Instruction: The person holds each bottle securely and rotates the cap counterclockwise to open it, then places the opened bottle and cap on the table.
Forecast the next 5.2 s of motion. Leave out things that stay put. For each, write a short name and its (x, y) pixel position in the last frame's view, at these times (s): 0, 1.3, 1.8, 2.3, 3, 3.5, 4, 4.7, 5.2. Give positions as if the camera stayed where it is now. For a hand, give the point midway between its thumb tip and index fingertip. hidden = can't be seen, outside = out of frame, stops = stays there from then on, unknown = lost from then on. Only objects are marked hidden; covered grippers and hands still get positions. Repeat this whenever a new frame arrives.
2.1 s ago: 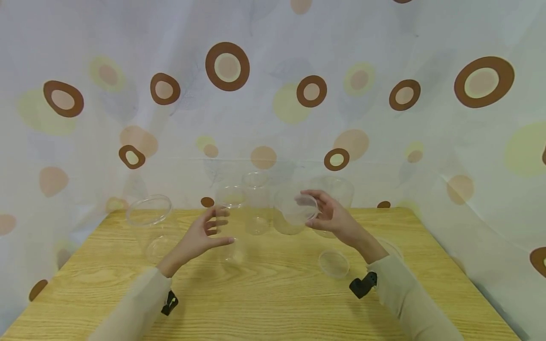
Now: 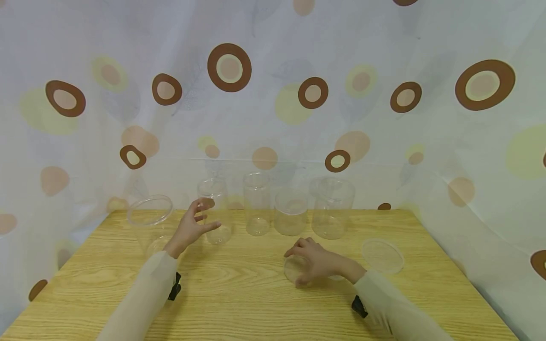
left hand: (222, 209) (214, 183) (238, 186) (268, 208) (286, 218) (287, 217) (285, 213) stops
right hand: (295, 266) (302, 219) (308, 196) (305, 197) stops

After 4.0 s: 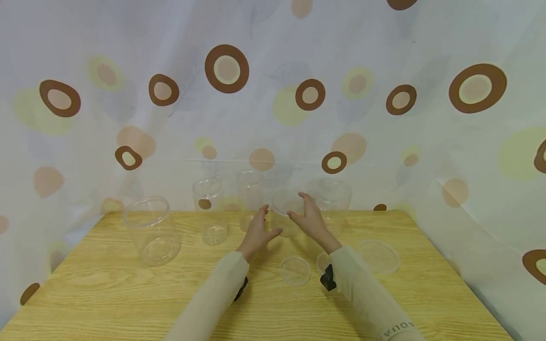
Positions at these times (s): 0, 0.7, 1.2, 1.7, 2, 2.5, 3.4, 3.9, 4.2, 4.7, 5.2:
short wide clear plastic jar: (287, 220) (286, 220) (287, 220) (286, 219) (286, 221) (284, 226) (279, 235) (276, 240) stops
wide frosted round lid: (288, 202) (287, 202) (288, 202) (287, 201) (286, 202) (286, 207) (281, 215) (278, 219) stops
left hand: (282, 214) (283, 211) (283, 211) (283, 211) (282, 212) (281, 217) (278, 223) (274, 226) (275, 230) stops
right hand: (299, 200) (300, 201) (300, 201) (298, 201) (297, 202) (298, 205) (293, 211) (291, 215) (290, 218) stops

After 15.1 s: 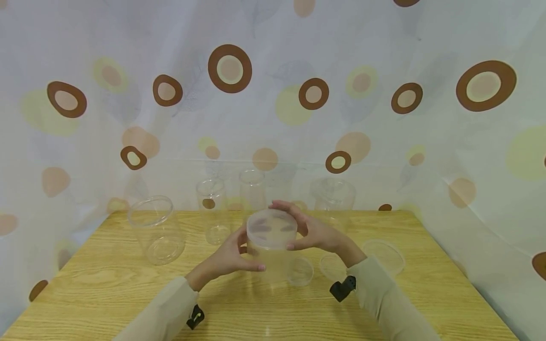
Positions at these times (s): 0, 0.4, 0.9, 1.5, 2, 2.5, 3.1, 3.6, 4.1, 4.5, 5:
short wide clear plastic jar: (270, 253) (267, 244) (268, 250) (270, 254) (259, 249) (244, 253) (240, 256) (242, 252) (243, 246) stops
wide frosted round lid: (271, 229) (267, 221) (269, 227) (270, 230) (283, 206) (295, 212) (296, 225) (295, 228) (290, 230) (288, 236) (289, 239)
left hand: (272, 238) (270, 231) (270, 236) (269, 244) (261, 238) (245, 244) (242, 248) (243, 245) (245, 241) stops
right hand: (284, 222) (284, 216) (281, 221) (283, 221) (296, 204) (306, 207) (302, 219) (297, 223) (287, 224) (284, 231) (284, 231)

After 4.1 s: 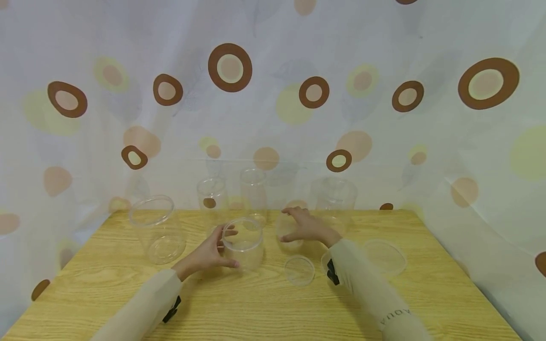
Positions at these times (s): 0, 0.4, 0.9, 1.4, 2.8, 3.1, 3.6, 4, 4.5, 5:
left hand: (245, 240) (246, 239) (245, 238) (241, 229) (309, 215) (316, 213) (322, 209) (326, 209) (328, 209) (325, 204)
right hand: (287, 223) (284, 230) (285, 230) (291, 213) (354, 189) (352, 189) (350, 190) (350, 189) (349, 189) (346, 186)

